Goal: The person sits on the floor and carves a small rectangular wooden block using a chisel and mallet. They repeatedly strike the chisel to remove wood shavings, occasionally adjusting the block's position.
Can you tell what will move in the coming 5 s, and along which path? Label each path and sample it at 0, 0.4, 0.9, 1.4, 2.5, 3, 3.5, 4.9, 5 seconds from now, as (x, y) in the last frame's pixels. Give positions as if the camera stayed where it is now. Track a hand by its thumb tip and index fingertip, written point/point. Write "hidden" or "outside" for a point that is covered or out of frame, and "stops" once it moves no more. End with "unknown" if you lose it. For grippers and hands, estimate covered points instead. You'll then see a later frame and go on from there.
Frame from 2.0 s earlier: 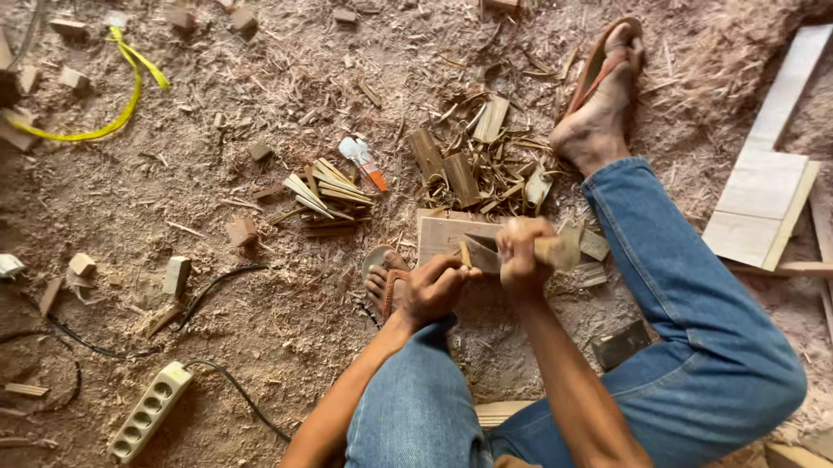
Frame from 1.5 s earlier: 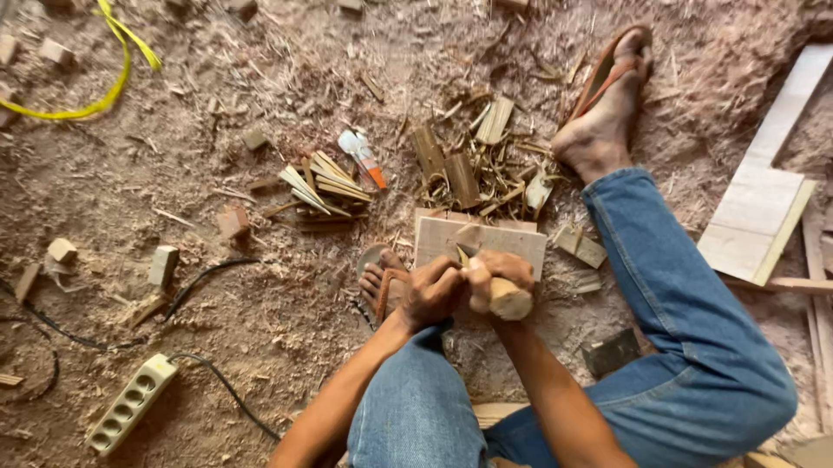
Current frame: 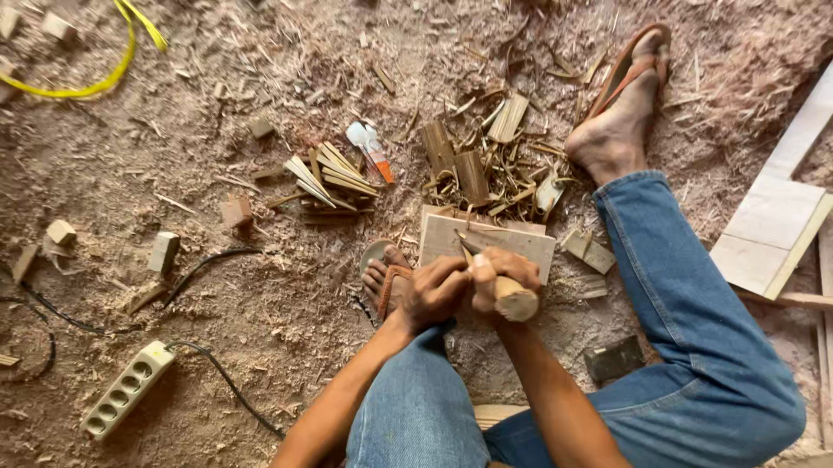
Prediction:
wooden-handled carving knife: (498, 278) (516, 315) (524, 302) (519, 260) (509, 294) (507, 321) (523, 281) (513, 285) (514, 282)
thin bamboo peg: (467, 257) (467, 247) (465, 249) (463, 251) (469, 257) (468, 256) (464, 245) (281, 113) (278, 113)
left hand: (470, 271)/(467, 266) (464, 270)/(465, 262) (467, 278)/(469, 268) (470, 270)/(460, 271) (463, 276)/(467, 266) (464, 276)/(461, 273) (463, 259)/(457, 249) (273, 129)/(273, 133) (272, 137)/(270, 141)
right hand: (483, 265)/(488, 264) (501, 299)/(507, 315) (511, 284)/(518, 297) (507, 256)/(513, 270) (483, 269)/(487, 288) (489, 296)/(497, 317) (510, 266)/(513, 276) (485, 263)/(495, 283) (484, 260)/(494, 279)

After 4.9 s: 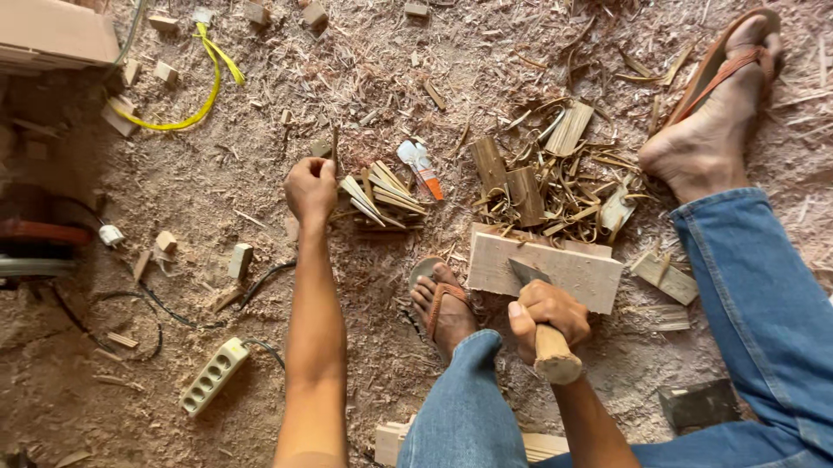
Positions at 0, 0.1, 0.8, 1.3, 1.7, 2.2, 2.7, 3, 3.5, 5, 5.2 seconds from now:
wooden-handled carving knife: (547, 322) (547, 318) (541, 313) (543, 316) (542, 314) (546, 305) (567, 262) (637, 273) (585, 319) (545, 314) (549, 320)
thin bamboo stick: hidden hidden hidden hidden (543, 221) (495, 199) (467, 233) (471, 269) (506, 266) hidden hidden
left hand: (328, 163)/(328, 165) (328, 168)/(326, 172) (425, 205)/(422, 186) (570, 216)/(565, 214) (553, 237)/(553, 221) (484, 189)/(505, 194) (460, 246)/(468, 225) (491, 274)/(484, 240) (504, 284)/(501, 273) (512, 298)/(512, 296) (515, 308)/(512, 308)
right hand: (517, 298)/(528, 318) (516, 294)/(527, 315) (512, 292)/(523, 314) (510, 293)/(524, 314) (510, 292)/(524, 313) (518, 286)/(529, 306) (565, 242)/(568, 269) (627, 243)/(637, 261) (575, 301)/(582, 320) (524, 287)/(527, 301) (527, 295)/(530, 309)

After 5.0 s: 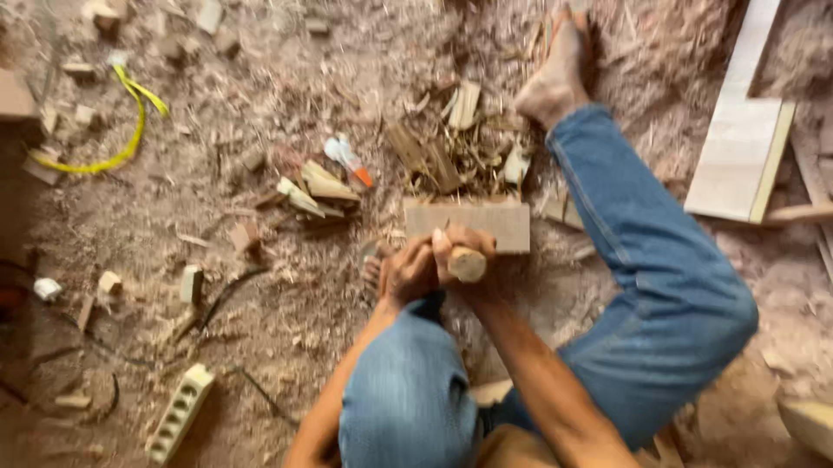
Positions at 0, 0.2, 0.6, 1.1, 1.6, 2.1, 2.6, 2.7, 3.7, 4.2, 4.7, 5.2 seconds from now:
wooden-handled carving knife: (461, 254) (464, 257) (462, 246) (467, 266) (477, 239) (548, 203) (525, 216) (519, 222) (473, 248) (475, 231) (478, 255) (476, 245)
thin bamboo stick: hidden hidden (430, 223) (436, 234) (445, 241) (436, 237) (426, 233) (425, 233) (438, 238) (443, 243) (437, 238) (437, 239)
left hand: (437, 254)/(435, 250) (439, 260)/(436, 259) (444, 257)/(444, 243) (438, 254)/(433, 247) (448, 251)/(440, 230) (480, 257)/(489, 241) (424, 241)/(417, 229) (420, 242)/(414, 229) (441, 248)/(440, 242) (446, 252)/(444, 245) (443, 259)/(441, 255) (438, 263)/(441, 248)
right hand: (439, 234)/(444, 246) (443, 240)/(448, 252) (450, 229)/(454, 240) (447, 253)/(458, 270) (464, 220)/(472, 234) (555, 178)/(559, 195) (521, 199)/(527, 215) (510, 209)/(517, 223) (457, 235)/(462, 248) (457, 214)/(462, 227) (455, 252)/(459, 265) (456, 252)/(461, 249)

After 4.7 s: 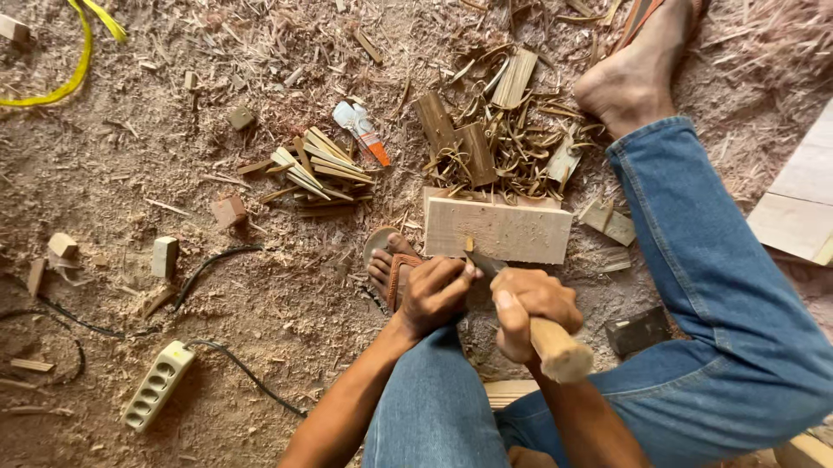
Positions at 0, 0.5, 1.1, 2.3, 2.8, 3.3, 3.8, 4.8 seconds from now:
wooden-handled carving knife: (531, 315) (520, 283) (507, 310) (500, 296) (513, 283) (497, 292) (495, 296) (507, 302)
right hand: (503, 308)/(505, 321) (495, 287)/(502, 286) (484, 282)/(489, 291) (473, 274)/(478, 291) (492, 275)/(497, 286) (472, 282)/(480, 298) (478, 268)/(488, 284) (471, 281)/(484, 303)

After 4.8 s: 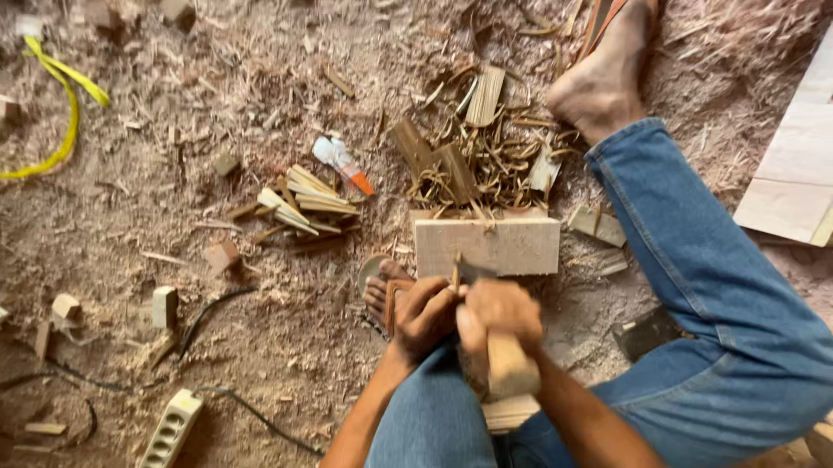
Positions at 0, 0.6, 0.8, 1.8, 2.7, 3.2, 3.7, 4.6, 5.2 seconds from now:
wooden-handled carving knife: (498, 322) (481, 313) (489, 355) (496, 319) (496, 325) (514, 335) (496, 332) (603, 278) (598, 311)
thin bamboo stick: (456, 276) (455, 283) (456, 280) (383, 213) hidden hidden hidden hidden hidden
flat rectangular bamboo piece: (597, 225) (597, 225) (597, 225) (597, 225) (597, 225) (603, 228) (564, 218) (453, 263) (474, 265)
left hand: (461, 295)/(454, 292) (452, 307)/(448, 300) (452, 303)/(447, 299) (388, 221)/(387, 211) (575, 208)/(573, 200) (577, 225)/(585, 221) (545, 204)/(568, 202) (456, 273)/(442, 263) (484, 288)/(475, 250)
right hand: (460, 304)/(476, 325) (449, 307)/(466, 327) (447, 320)/(466, 335) (469, 297)/(482, 315) (460, 310)/(482, 325) (474, 320)/(495, 334) (460, 329)/(486, 340) (587, 253)/(597, 262) (584, 284)/(598, 290)

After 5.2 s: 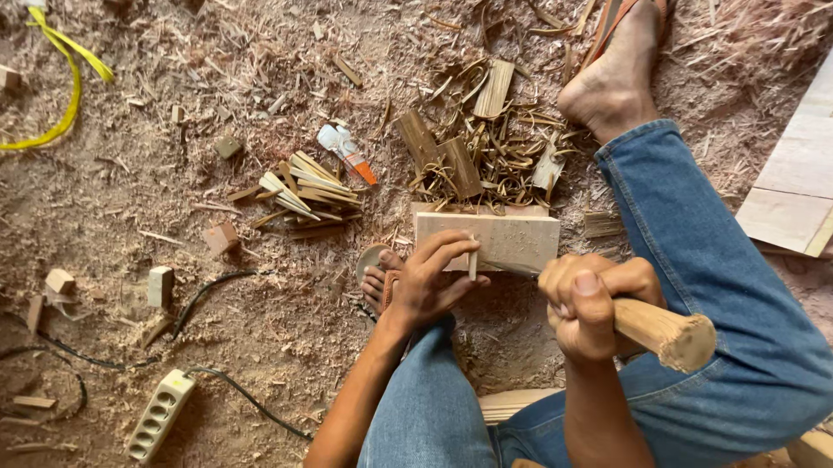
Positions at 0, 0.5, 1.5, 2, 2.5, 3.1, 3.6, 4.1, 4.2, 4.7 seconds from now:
wooden-handled carving knife: (599, 306) (583, 302) (589, 385) (546, 313) (564, 331) (572, 330) (527, 286) (506, 271) (523, 274) (516, 243)
flat rectangular bamboo piece: (472, 257) (477, 260) (502, 281) (480, 277) (488, 257) (485, 271) (475, 257) (473, 263) (476, 252) (469, 238)
left hand: (481, 282)/(474, 243) (483, 279)/(485, 240) (492, 276)/(502, 260) (475, 276)/(484, 242) (473, 262)/(486, 237) (481, 256)/(494, 235) (466, 254)/(472, 216) (458, 267)/(472, 231) (463, 266)/(471, 232) (465, 249)/(468, 217)
right hand: (586, 278)/(600, 285) (567, 275)/(579, 289) (534, 314)/(550, 329) (542, 316)/(558, 327) (534, 313)/(542, 333) (513, 253)/(520, 273) (493, 264)/(499, 278) (480, 256)/(486, 267) (478, 260)/(483, 269) (491, 221)/(491, 238)

